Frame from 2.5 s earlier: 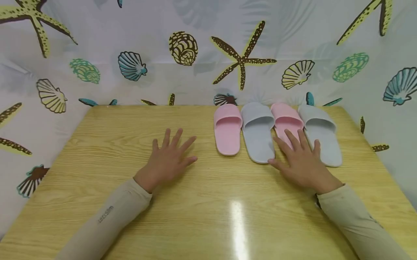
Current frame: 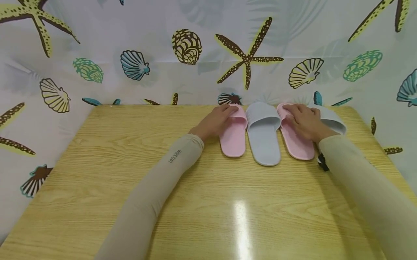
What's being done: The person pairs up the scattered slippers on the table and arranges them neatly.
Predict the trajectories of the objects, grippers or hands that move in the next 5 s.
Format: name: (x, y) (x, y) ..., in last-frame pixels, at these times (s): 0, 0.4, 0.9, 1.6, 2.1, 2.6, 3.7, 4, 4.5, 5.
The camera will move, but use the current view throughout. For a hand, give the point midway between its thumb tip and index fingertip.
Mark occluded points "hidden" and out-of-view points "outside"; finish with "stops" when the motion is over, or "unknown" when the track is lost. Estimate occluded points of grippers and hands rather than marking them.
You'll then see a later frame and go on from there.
pink slipper: (233, 131) (233, 131) (232, 135) (230, 145) (228, 151) (225, 155) (209, 167) (206, 170) (198, 172) (188, 172)
pink slipper: (296, 131) (296, 134) (298, 140) (303, 155) (300, 159) (302, 163) (297, 176) (288, 176) (269, 178) (245, 178)
left hand: (235, 114) (234, 115) (235, 119) (232, 127) (230, 133) (227, 137) (211, 147) (209, 150) (200, 151) (191, 152)
right hand: (281, 112) (282, 114) (285, 119) (288, 132) (288, 138) (294, 142) (290, 150) (281, 151) (263, 152) (240, 155)

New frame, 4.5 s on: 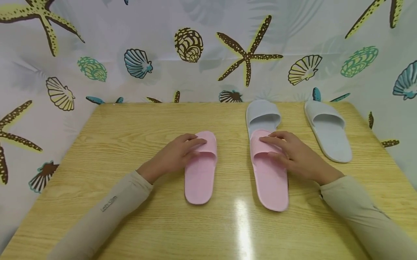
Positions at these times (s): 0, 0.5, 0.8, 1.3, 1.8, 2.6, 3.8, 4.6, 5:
pink slipper: (201, 167) (192, 166) (189, 167) (184, 165) (180, 164) (180, 153) (175, 143) (175, 137) (175, 133)
pink slipper: (270, 170) (247, 171) (235, 170) (218, 169) (215, 167) (214, 156) (207, 146) (206, 140) (206, 135)
left hand: (203, 147) (194, 147) (192, 147) (187, 145) (184, 144) (184, 135) (179, 127) (179, 122) (178, 117)
right hand: (264, 147) (241, 149) (228, 149) (211, 148) (208, 146) (205, 137) (198, 129) (197, 124) (197, 120)

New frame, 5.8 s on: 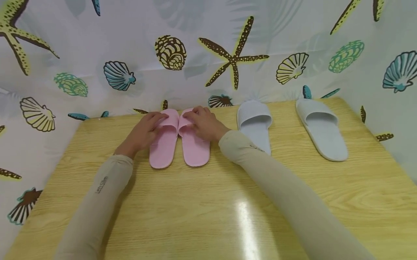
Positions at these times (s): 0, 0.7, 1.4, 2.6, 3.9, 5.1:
left hand: (166, 122) (166, 119) (164, 120) (173, 144) (223, 147) (257, 127)
right hand: (186, 123) (186, 119) (184, 118) (203, 146) (264, 139) (303, 109)

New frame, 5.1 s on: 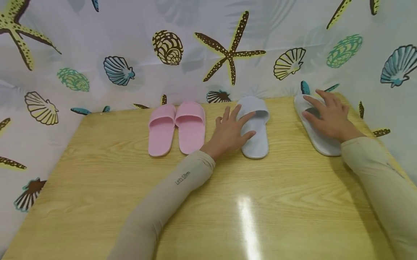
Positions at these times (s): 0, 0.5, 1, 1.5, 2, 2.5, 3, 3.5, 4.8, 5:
light gray slipper: (253, 128) (253, 128) (253, 128) (253, 130) (253, 130) (258, 134) (260, 143) (259, 154) (243, 177) (242, 179)
light gray slipper: (319, 126) (319, 126) (320, 128) (319, 128) (320, 128) (320, 129) (316, 136) (313, 146) (293, 174) (286, 178)
left hand: (253, 122) (256, 114) (258, 114) (260, 112) (258, 111) (262, 114) (264, 121) (266, 131) (247, 151) (247, 153)
right hand: (300, 105) (303, 100) (305, 105) (305, 105) (304, 106) (305, 107) (306, 111) (303, 119) (279, 146) (276, 148)

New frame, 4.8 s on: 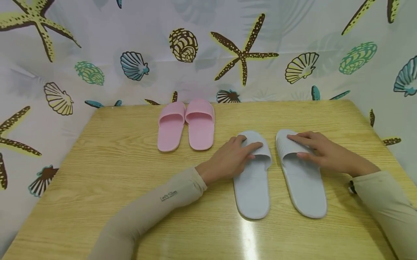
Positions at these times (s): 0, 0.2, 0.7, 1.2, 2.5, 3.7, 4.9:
light gray slipper: (252, 174) (251, 176) (246, 179) (238, 175) (233, 152) (233, 139) (231, 130)
light gray slipper: (302, 173) (295, 177) (287, 180) (278, 177) (269, 152) (267, 139) (264, 130)
left hand: (257, 150) (257, 151) (251, 153) (244, 150) (238, 131) (238, 119) (236, 111)
right hand: (288, 146) (285, 148) (275, 153) (268, 150) (261, 130) (258, 118) (256, 111)

